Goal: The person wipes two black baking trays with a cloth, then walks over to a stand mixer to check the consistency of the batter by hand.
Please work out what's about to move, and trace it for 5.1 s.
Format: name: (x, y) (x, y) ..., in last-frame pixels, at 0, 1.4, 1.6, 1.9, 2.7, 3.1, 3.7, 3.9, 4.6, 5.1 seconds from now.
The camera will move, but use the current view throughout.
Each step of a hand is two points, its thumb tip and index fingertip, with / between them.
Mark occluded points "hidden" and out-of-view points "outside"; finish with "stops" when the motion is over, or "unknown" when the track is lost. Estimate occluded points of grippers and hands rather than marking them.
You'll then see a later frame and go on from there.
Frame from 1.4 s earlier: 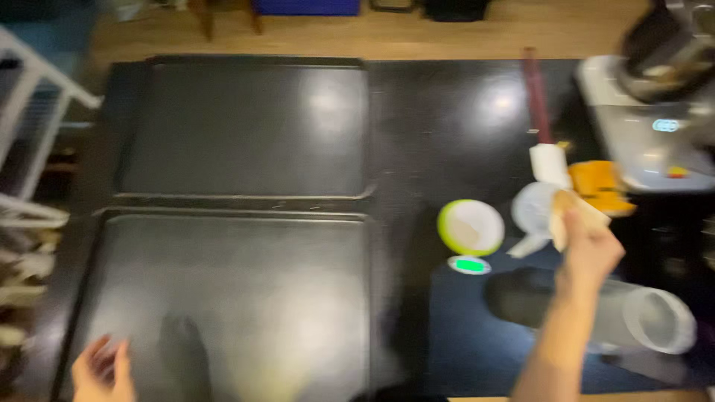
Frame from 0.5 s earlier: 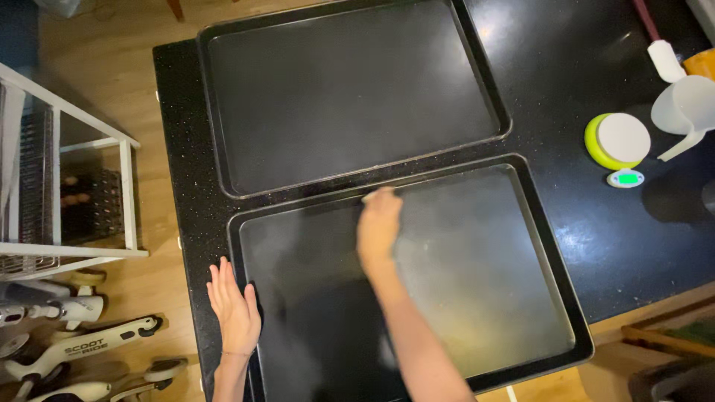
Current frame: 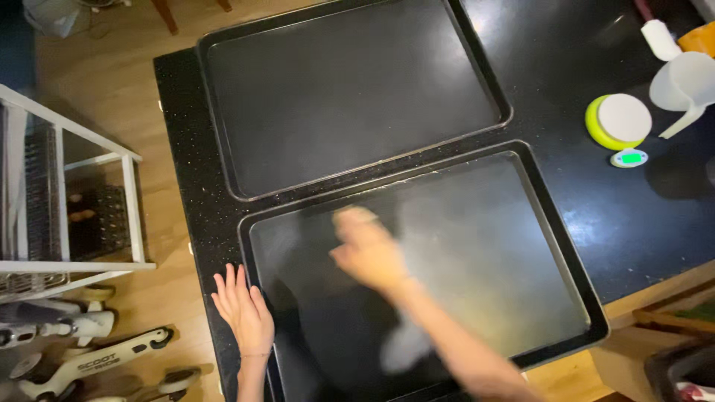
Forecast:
crumpled beige paper towel: (354, 217) (535, 198) (426, 203) (327, 309) (451, 231) (435, 226) (356, 201) (250, 229) (410, 332) (316, 347)
right hand: (340, 253)/(342, 229) (531, 190)/(523, 205) (424, 212)/(423, 226) (336, 322)/(321, 316) (445, 243)/(440, 242) (438, 241)/(434, 233) (364, 210)/(355, 202) (259, 229)/(253, 227) (413, 349)/(408, 344) (317, 366)/(314, 358)

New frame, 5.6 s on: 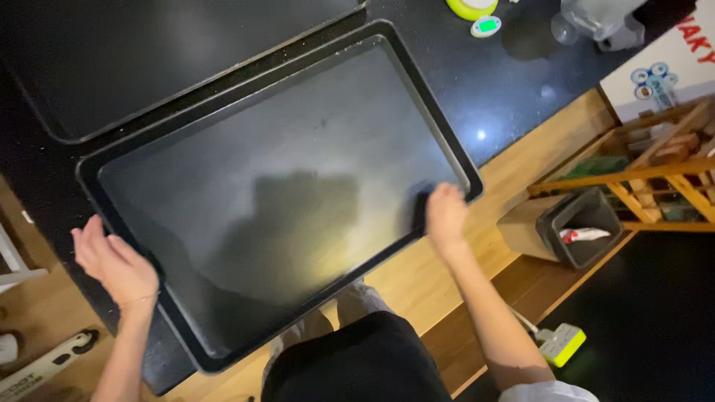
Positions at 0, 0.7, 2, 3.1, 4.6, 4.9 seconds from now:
crumpled beige paper towel: (440, 192) (326, 62) (311, 247) (444, 145) (310, 90) (241, 193)
right hand: (447, 194)/(446, 194) (317, 64)/(316, 65) (332, 218)/(316, 209) (438, 164)/(430, 162) (310, 111)/(305, 102) (258, 207)/(251, 204)

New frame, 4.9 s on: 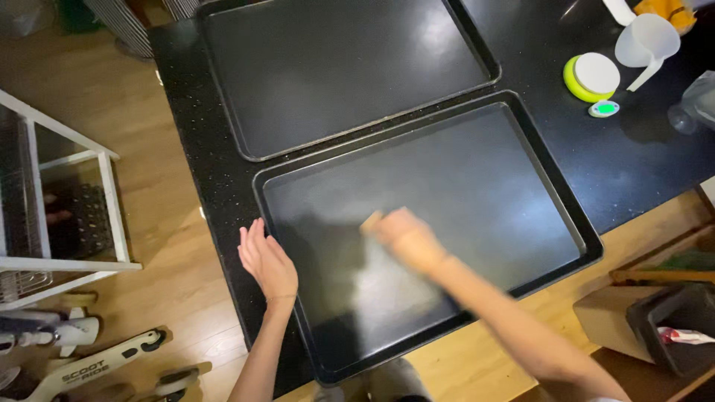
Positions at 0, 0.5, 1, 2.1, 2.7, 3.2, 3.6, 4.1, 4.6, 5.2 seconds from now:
crumpled beige paper towel: (372, 222) (384, 289) (385, 159) (287, 178) (335, 291) outside outside outside hidden hidden
left hand: (271, 239)/(258, 222) (272, 239)/(260, 221) (270, 239)/(258, 222) (269, 239)/(257, 221) (255, 259)/(286, 250) outside outside outside/(710, 278) outside outside
right hand: (385, 237)/(378, 233) (412, 268)/(409, 264) (386, 173)/(382, 169) (283, 187)/(279, 179) (341, 301)/(343, 274) outside outside outside outside outside

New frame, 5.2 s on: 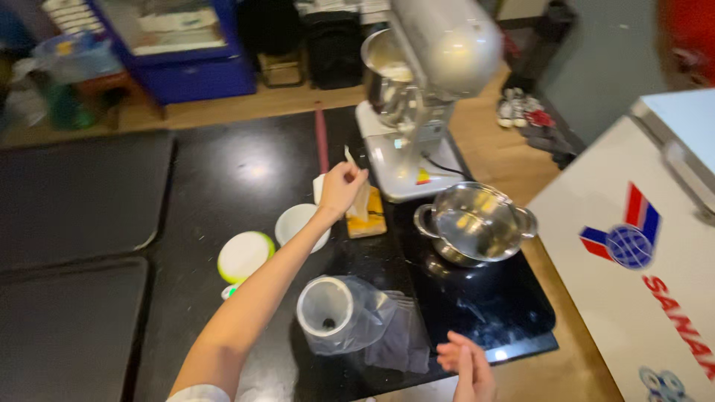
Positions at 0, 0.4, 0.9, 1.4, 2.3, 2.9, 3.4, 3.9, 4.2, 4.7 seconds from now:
folded cream paper towel: (359, 192) (222, 246) (50, 396) (97, 286) outside outside outside (99, 51) (180, 89) (321, 218)
left hand: (366, 174)/(357, 179) (188, 260)/(189, 278) outside outside outside outside outside (89, 47)/(97, 45) (164, 73)/(173, 72) (284, 139)/(301, 146)
right hand: (467, 347)/(454, 335) (257, 348)/(251, 316) outside/(56, 397) (69, 292)/(94, 264) outside outside outside (88, 57)/(105, 57) (178, 98)/(189, 105) (312, 215)/(321, 218)

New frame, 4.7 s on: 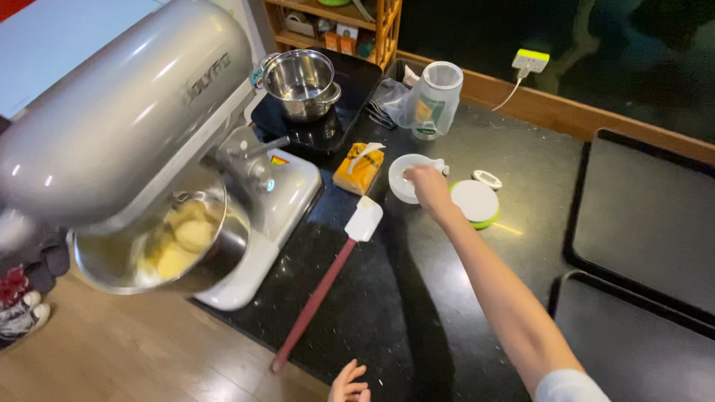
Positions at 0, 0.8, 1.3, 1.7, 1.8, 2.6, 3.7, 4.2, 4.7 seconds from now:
folded cream paper towel: (409, 175) (585, 256) (589, 302) outside outside outside outside (585, 341) (571, 288)
left hand: (365, 381)/(351, 351) (395, 318)/(399, 308) (560, 320)/(550, 296) (560, 320)/(547, 298) (559, 319)/(548, 297) (553, 319)/(547, 301) (546, 315)/(540, 301) (548, 317)/(542, 303) (544, 316)/(547, 302)
right hand: (414, 186)/(407, 180) (583, 264)/(586, 256) (581, 321)/(593, 304) outside outside outside outside (591, 365)/(595, 336) (566, 310)/(565, 288)

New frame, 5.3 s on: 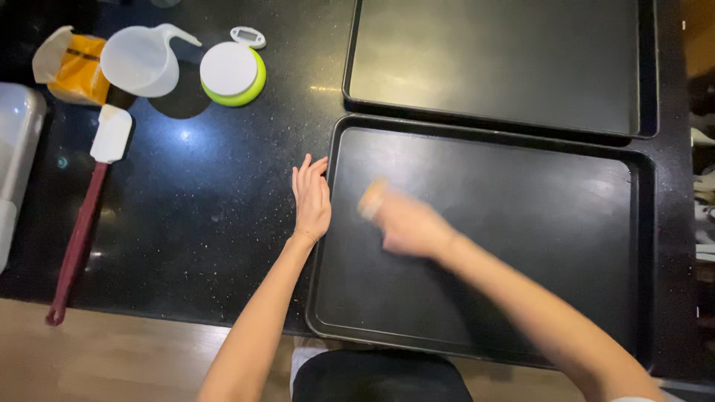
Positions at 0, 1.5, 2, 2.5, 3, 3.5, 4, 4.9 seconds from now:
folded cream paper towel: (373, 199) (347, 313) (531, 175) (575, 201) (636, 209) (620, 359) (323, 304) (449, 302)
left hand: (322, 178)/(326, 162) (321, 179)/(327, 166) (323, 176)/(327, 165) (329, 174)/(329, 161) (332, 176)/(331, 163) (335, 174)/(332, 164) (338, 171)/(335, 161) (331, 173)/(329, 162)
right hand: (387, 232)/(375, 217) (369, 348)/(353, 320) (506, 206)/(516, 187) (553, 226)/(556, 207) (600, 220)/(624, 209) (584, 333)/(600, 352) (315, 326)/(339, 306) (444, 345)/(447, 322)

